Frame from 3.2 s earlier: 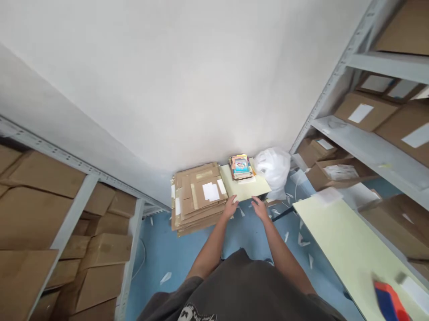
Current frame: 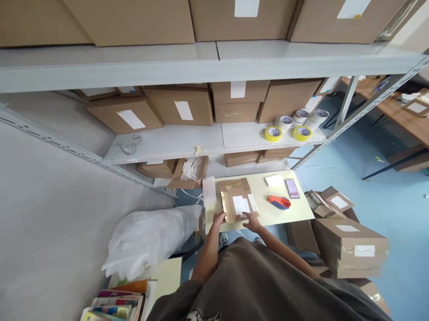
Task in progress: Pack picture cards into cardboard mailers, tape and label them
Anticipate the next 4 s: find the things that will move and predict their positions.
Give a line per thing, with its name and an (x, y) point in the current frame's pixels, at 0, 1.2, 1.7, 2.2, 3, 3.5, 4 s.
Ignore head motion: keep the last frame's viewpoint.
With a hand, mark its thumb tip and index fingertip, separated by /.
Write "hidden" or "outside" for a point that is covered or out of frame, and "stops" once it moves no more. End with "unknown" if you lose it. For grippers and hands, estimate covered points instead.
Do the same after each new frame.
small brown cardboard mailer box: (236, 199) (247, 195) (242, 193) (248, 194) (244, 198) (244, 202) (243, 201)
left hand: (230, 211)/(227, 213) (231, 193)/(223, 186) (234, 205)/(224, 196) (238, 204)/(234, 195) (234, 199)/(221, 189) (236, 201)/(232, 189) (233, 194)/(226, 190)

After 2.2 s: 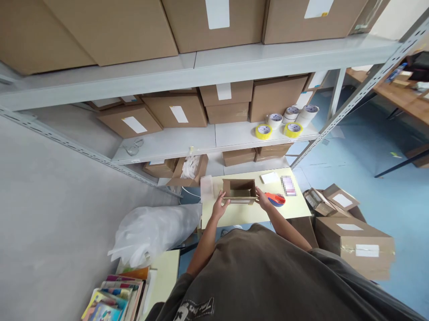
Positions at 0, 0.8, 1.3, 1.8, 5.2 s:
orange and blue tape dispenser: (275, 199) (275, 199) (275, 199) (275, 199) (243, 189)
left hand: (230, 200)/(227, 192) (227, 196)/(215, 186) (230, 198)/(226, 186) (227, 191)/(222, 187) (232, 184)/(232, 186)
right hand: (256, 188)/(249, 190) (253, 191)/(251, 189) (248, 193)/(250, 188) (248, 191)/(251, 187) (243, 189)/(245, 189)

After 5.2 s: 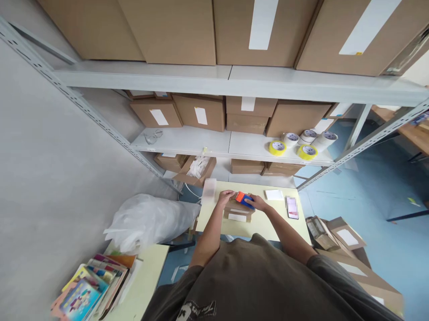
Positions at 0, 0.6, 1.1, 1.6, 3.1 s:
orange and blue tape dispenser: (245, 200) (248, 199) (248, 199) (246, 200) (262, 197)
left hand: (236, 192)/(235, 194) (225, 189)/(225, 191) unknown
right hand: (245, 200)/(247, 201) (247, 200)/(253, 202) (247, 201)/(251, 202) (246, 200)/(250, 201) (259, 200)/(261, 198)

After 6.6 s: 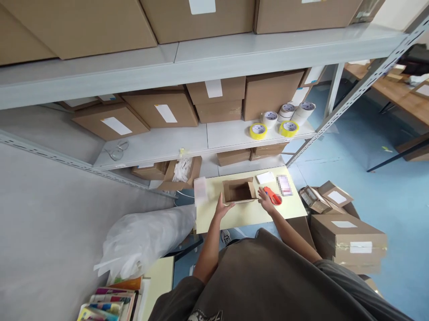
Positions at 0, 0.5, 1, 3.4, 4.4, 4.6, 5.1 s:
bubble-wrapped pack of picture cards: (200, 190) (200, 190) (200, 190) (203, 187) (240, 190) stops
left hand: (234, 202)/(222, 191) (234, 203)/(231, 193) (235, 204)/(232, 203) (195, 196)/(195, 189) (245, 195)/(244, 199) (234, 200)/(234, 204) (234, 201)/(229, 192)
right hand: (257, 200)/(257, 187) (246, 198)/(242, 186) (243, 199)/(245, 180) (206, 191)/(210, 185) (248, 182)/(242, 179) (250, 183)/(244, 176) (263, 191)/(266, 184)

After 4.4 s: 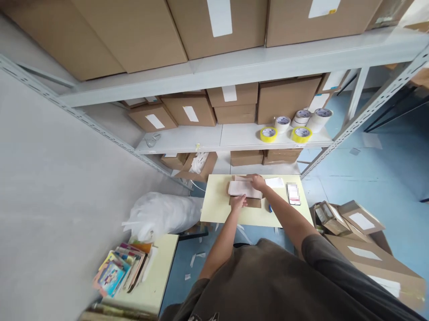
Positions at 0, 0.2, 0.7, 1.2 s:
left hand: (246, 193)/(245, 197) (235, 196)/(235, 200) (236, 197)/(233, 188) (233, 203)/(234, 195)
right hand: (251, 182)/(246, 178) (254, 183)/(249, 176) (265, 193)/(270, 187) (248, 205)/(250, 195)

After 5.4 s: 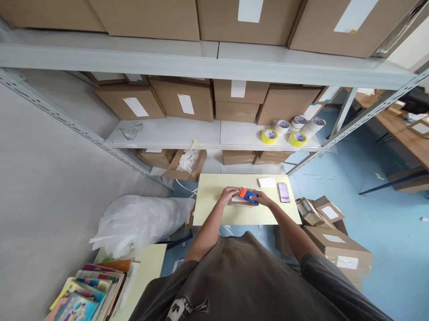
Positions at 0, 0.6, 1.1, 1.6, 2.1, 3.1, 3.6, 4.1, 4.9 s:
orange and blue tape dispenser: (249, 196) (254, 187) (253, 187) (250, 184) (250, 186) (248, 192) (242, 193) (240, 193) (277, 199)
left hand: (241, 190)/(240, 190) (243, 181)/(243, 181) (248, 186)/(248, 185) (242, 180)/(242, 184) (241, 179)/(238, 179) (227, 185)/(226, 188) (224, 191)/(222, 193) (226, 190)/(225, 192) (228, 190)/(229, 191)
right hand: (249, 198)/(251, 198) (256, 195)/(258, 192) (253, 192)/(259, 190) (251, 192)/(252, 188) (250, 192)/(250, 186) (247, 193)/(253, 194) (239, 195)/(246, 194) (238, 194)/(245, 194) (275, 198)/(282, 201)

